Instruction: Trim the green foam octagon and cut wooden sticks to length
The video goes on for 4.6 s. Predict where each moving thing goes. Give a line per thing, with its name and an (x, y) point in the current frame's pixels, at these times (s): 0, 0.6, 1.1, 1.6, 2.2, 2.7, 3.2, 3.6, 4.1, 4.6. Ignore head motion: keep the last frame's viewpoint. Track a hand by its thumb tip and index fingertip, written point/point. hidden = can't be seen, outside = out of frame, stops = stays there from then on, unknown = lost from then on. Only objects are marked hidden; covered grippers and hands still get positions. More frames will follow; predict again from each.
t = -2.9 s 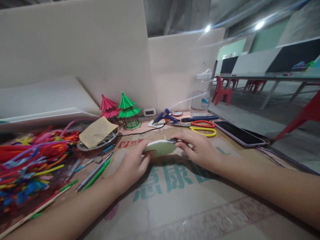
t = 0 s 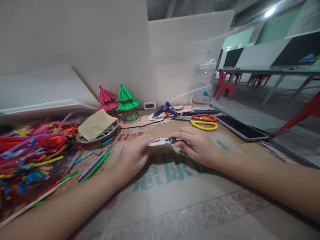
small metal craft knife: (173, 141) (171, 143) (172, 142) (171, 143) (174, 139) (172, 139) (180, 139) (178, 135) (175, 136) (174, 138)
left hand: (150, 146)/(159, 142) (152, 145)/(160, 142) (152, 146)/(160, 142) (152, 146)/(161, 142) (152, 146)/(160, 142) (152, 146)/(158, 142) (158, 145)/(157, 140) (153, 146)/(156, 141) (152, 149)/(157, 143) (153, 150)/(157, 145)

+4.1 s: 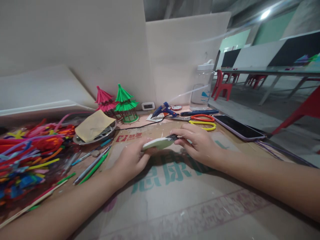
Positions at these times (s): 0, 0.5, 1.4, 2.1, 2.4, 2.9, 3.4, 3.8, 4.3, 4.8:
small metal craft knife: (174, 137) (173, 139) (173, 140) (180, 141) (179, 137) (179, 131) (174, 134) (172, 137) (172, 136) (170, 139)
right hand: (175, 140)/(170, 135) (173, 142)/(169, 136) (173, 143)/(167, 137) (178, 142)/(173, 143) (176, 140)/(171, 134) (178, 134)/(173, 132) (177, 136)/(169, 131) (174, 140)/(168, 135) stops

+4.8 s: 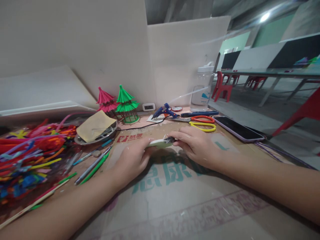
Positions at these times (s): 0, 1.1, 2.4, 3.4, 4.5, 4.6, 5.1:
small metal craft knife: (171, 140) (175, 138) (177, 134) (174, 138) (175, 138) (177, 136) (181, 139)
left hand: (149, 149)/(155, 145) (149, 145)/(157, 139) (151, 144)/(155, 142) (151, 147)/(153, 143) (150, 148)/(153, 144) (151, 146)/(152, 143) (157, 143)/(153, 139)
right hand: (174, 142)/(168, 137) (176, 142)/(170, 136) (177, 137)/(171, 131) (177, 141)/(169, 134) (177, 141)/(170, 136) (178, 138)/(171, 133) (173, 142)/(178, 146)

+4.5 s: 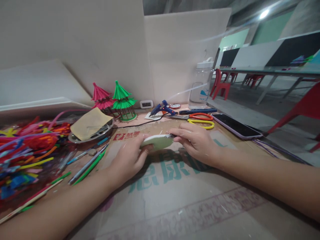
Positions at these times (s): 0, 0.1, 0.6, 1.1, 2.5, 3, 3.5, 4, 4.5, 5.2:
small metal craft knife: (173, 136) (175, 134) (179, 137) (178, 128) (172, 139) (172, 137) (171, 140) (174, 129) (174, 131) (174, 134)
left hand: (147, 146)/(150, 142) (148, 144)/(149, 141) (154, 141)/(150, 137) (155, 140)/(153, 136) (152, 146)/(149, 146) (151, 145)/(148, 145) (151, 146)/(149, 146) (153, 145)/(151, 142) (153, 143)/(150, 140) (152, 146)/(150, 143)
right hand: (175, 139)/(168, 133) (175, 136)/(168, 131) (171, 139)/(176, 144) (176, 130)/(171, 135) (173, 144)/(167, 142) (173, 139)/(168, 140) (172, 143)/(167, 142) (176, 131)/(170, 129) (176, 132)/(170, 130) (174, 135)/(170, 134)

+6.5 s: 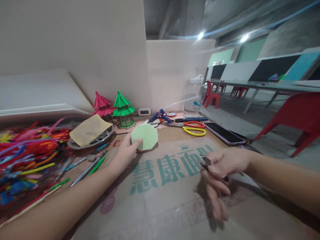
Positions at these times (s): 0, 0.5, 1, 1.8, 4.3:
green foam octagon: (145, 137) (152, 142) (153, 146) (152, 149) (146, 132)
small metal craft knife: (210, 166) (175, 127) (169, 137) (166, 147) hidden
left hand: (144, 137)/(143, 131) (149, 146)/(147, 141) (148, 149)/(148, 147) (145, 152)/(151, 148) (145, 136)/(144, 127)
right hand: (196, 161)/(208, 178) (166, 134)/(165, 134) (171, 139)/(164, 136) (164, 152)/(161, 147) unknown

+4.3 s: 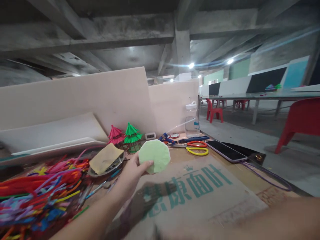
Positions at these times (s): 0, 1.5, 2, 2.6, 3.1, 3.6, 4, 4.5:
green foam octagon: (154, 156) (159, 169) (159, 169) (160, 170) (161, 172) (160, 168) (162, 170) (163, 172)
small metal craft knife: hidden (172, 166) (172, 167) (172, 168) (171, 168) (175, 156) (174, 161) (173, 163)
left hand: (154, 160)/(153, 151) (156, 171)/(159, 169) (157, 171)/(159, 170) (156, 172)/(161, 170) (157, 173)/(161, 172) (160, 167)/(158, 164) (161, 171)/(159, 170) (160, 175)/(159, 174)

